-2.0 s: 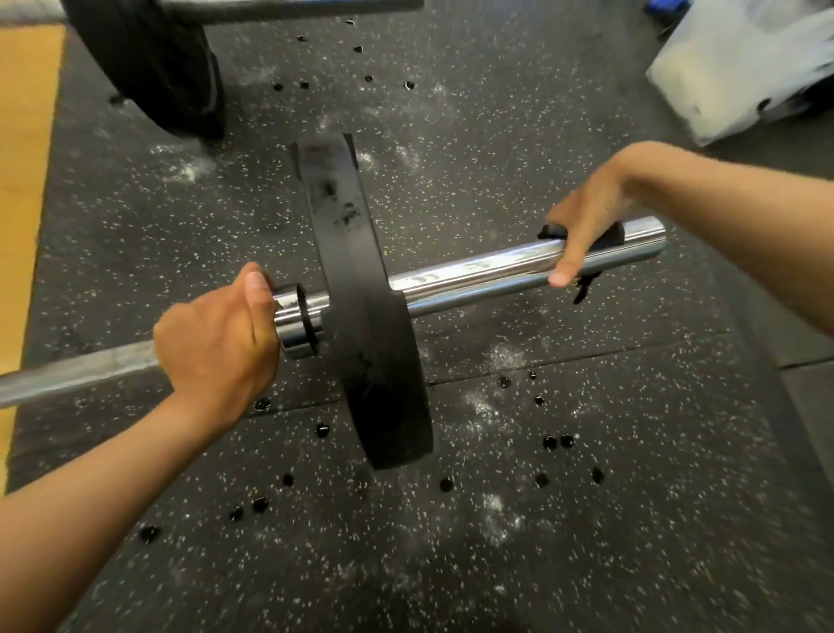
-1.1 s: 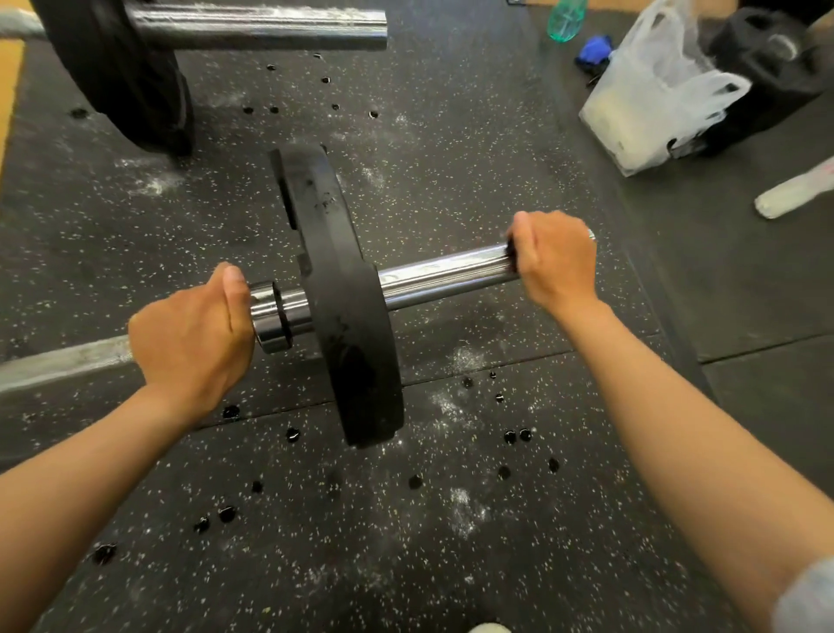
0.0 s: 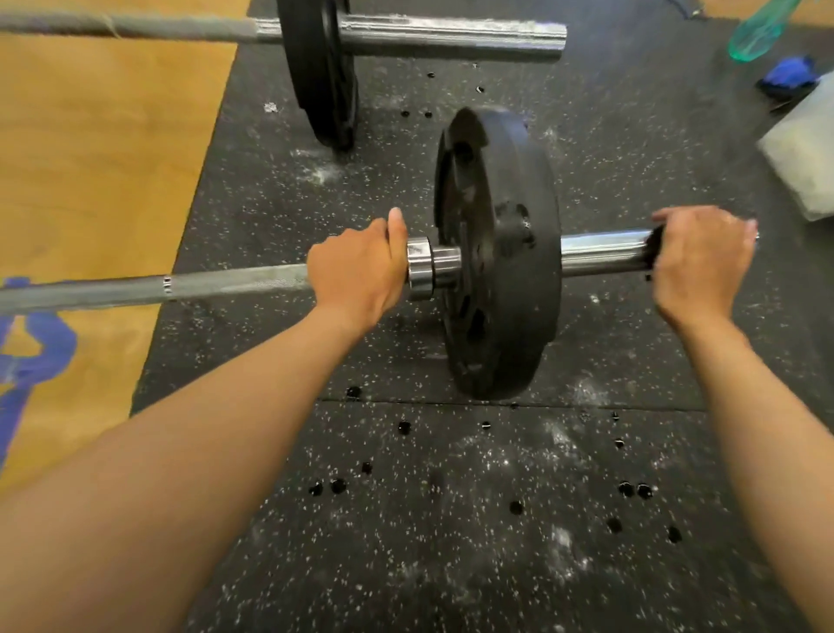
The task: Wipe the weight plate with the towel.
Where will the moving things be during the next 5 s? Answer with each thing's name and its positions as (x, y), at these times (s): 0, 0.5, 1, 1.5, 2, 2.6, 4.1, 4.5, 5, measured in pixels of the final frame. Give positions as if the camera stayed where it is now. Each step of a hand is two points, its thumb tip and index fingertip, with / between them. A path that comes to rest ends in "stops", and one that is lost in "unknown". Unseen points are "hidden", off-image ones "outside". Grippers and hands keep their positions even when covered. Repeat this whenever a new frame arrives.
black and purple towel: (655, 245) (662, 251) (593, 266) (605, 365) (655, 483) (679, 437) (637, 393) (741, 367) (717, 347)
steel barbell with black weight plate: (495, 258) (494, 270) (501, 300) (516, 419) (520, 485) (519, 433) (511, 383) (512, 356) (513, 346)
left hand: (393, 211)/(377, 257) (387, 223)/(373, 281) (395, 251)/(378, 305) (412, 348)/(395, 365) (416, 408)/(406, 402) (415, 356)/(399, 367) (412, 311)/(390, 325) (410, 282)/(389, 298) (406, 269)/(386, 294)
right hand: (678, 223)/(660, 232) (685, 226)/(662, 240) (600, 242)/(609, 268) (547, 380)/(577, 426) (586, 438)/(620, 489) (618, 386)/(642, 429) (558, 335)/(596, 387) (652, 311)/(711, 360) (611, 282)/(625, 330)

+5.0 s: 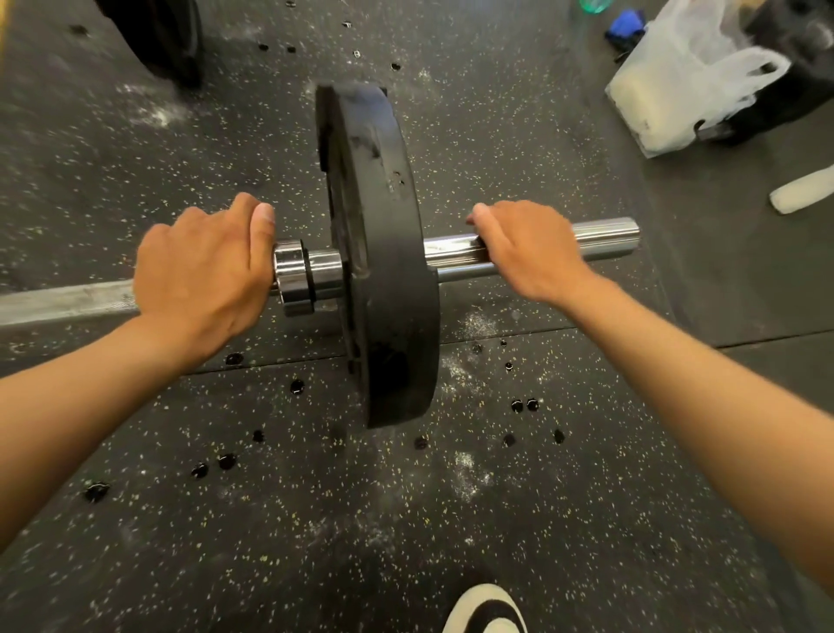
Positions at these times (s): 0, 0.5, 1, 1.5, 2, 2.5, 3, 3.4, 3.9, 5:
black and purple towel: (580, 262) (559, 244) (538, 226) (453, 230) (462, 213) (473, 191) (321, 91) (365, 55) hidden hidden
steel barbell with black weight plate: (380, 264) (379, 262) (366, 253) (361, 252) (387, 256) (399, 266) (406, 303) (392, 365) (406, 417) (406, 417)
left hand: (255, 193)/(242, 230) (254, 194)/(243, 230) (257, 187)/(243, 222) (253, 193)/(242, 226) (256, 200)/(250, 237) (265, 224)/(255, 231) (278, 257)/(268, 275) (285, 328)/(281, 346) (206, 257)/(141, 292) unknown
right hand: (481, 203)/(500, 252) (441, 233)/(416, 233) (569, 193)/(547, 231) (447, 202)/(449, 237) (575, 185)/(571, 239) (515, 119)/(456, 150) outside/(274, 42) (289, 225)/(318, 318) unknown

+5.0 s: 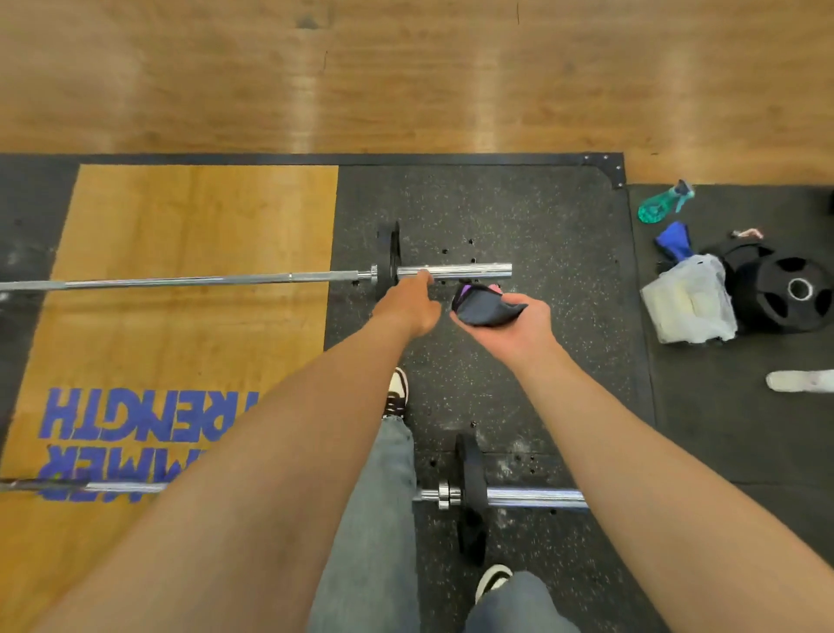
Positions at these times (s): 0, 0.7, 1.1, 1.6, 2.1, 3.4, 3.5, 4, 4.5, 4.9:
black and purple towel: (483, 305) (435, 237) (427, 265) (418, 243) hidden (442, 246) (445, 241) (446, 245) hidden hidden
left hand: (432, 302)/(430, 279) (396, 255)/(392, 247) (382, 257)/(377, 249) (365, 246)/(362, 236) (387, 237)/(382, 225) (398, 216)/(400, 219) (398, 217)/(400, 219) (410, 230)/(405, 219) (410, 221)/(404, 213) (408, 220)/(404, 213)
right hand: (495, 313)/(486, 293) (444, 233)/(438, 225) (428, 253)/(426, 255) (419, 250)/(418, 241) (392, 272)/(398, 259) (441, 240)/(442, 254) (432, 240)/(434, 258) (426, 249)/(428, 262) (407, 251)/(411, 260) (430, 248)/(427, 260)

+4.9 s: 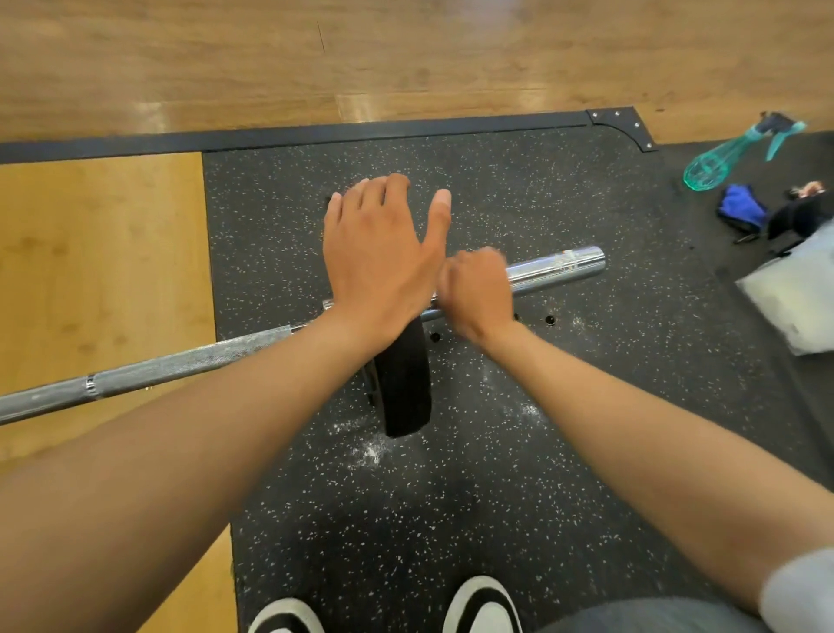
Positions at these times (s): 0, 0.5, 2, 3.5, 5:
left hand: (438, 191)/(402, 185) (441, 207)/(409, 186) (456, 234)/(422, 202) (451, 204)/(409, 181) (453, 216)/(410, 187)
right hand: (452, 270)/(454, 296) (430, 280)/(427, 301) (557, 237)/(560, 284) (544, 240)/(551, 270) (539, 259)/(550, 284)

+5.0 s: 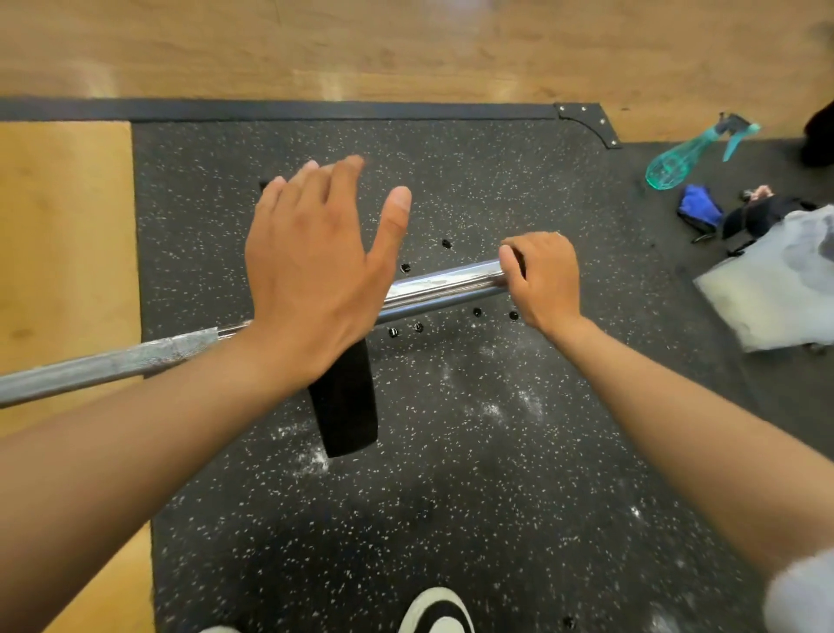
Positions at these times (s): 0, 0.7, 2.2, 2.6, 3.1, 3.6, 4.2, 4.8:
black and purple towel: (519, 261) (511, 253) (436, 285) (426, 306) (412, 335) (410, 340) (408, 346) (396, 349)
left hand: (395, 190)/(350, 159) (403, 191)/(361, 171) (223, 290)/(200, 310) (233, 316)/(203, 329) (232, 334)/(196, 345) (228, 319)/(192, 322) (228, 290)/(199, 314) (230, 286)/(200, 303)
right hand: (499, 249)/(511, 276) (512, 224)/(526, 269) (430, 252)/(463, 296) (367, 299)/(391, 330) (428, 317)/(440, 351) (388, 325)/(393, 332) (337, 305)/(373, 358) (369, 342)/(383, 326)

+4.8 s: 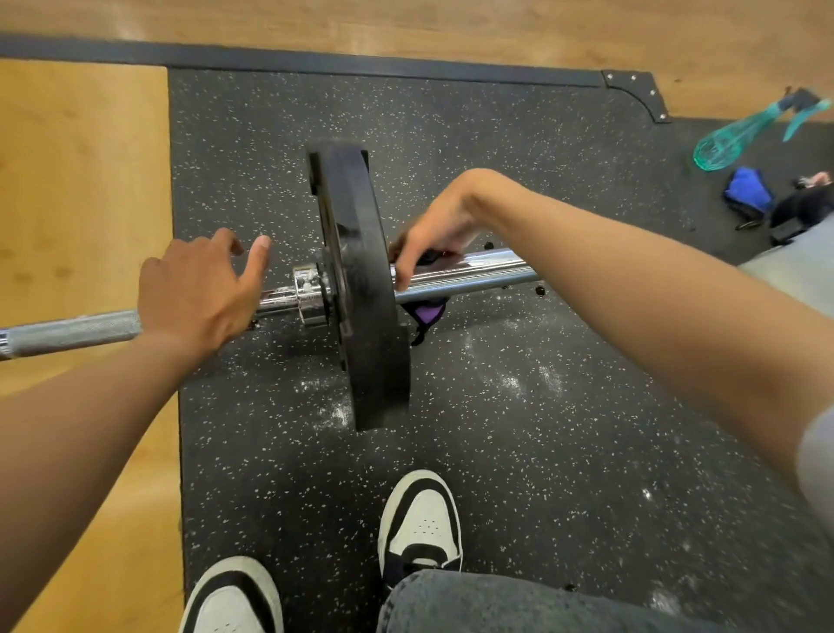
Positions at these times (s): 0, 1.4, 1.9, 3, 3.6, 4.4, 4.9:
black and purple towel: (425, 311) (417, 320) (408, 261) (492, 241) (502, 241) (464, 213) (484, 240)
left hand: (265, 234)/(234, 252) (266, 229)/(234, 252) (263, 224)/(232, 245) (259, 215)/(228, 244) (257, 215)/(230, 240) stops
right hand: (399, 300)/(412, 288) (400, 322)/(380, 295) (378, 240)/(381, 259) (511, 207)/(509, 251) (516, 205)/(519, 251) (410, 226)/(420, 255) (495, 204)/(503, 243)

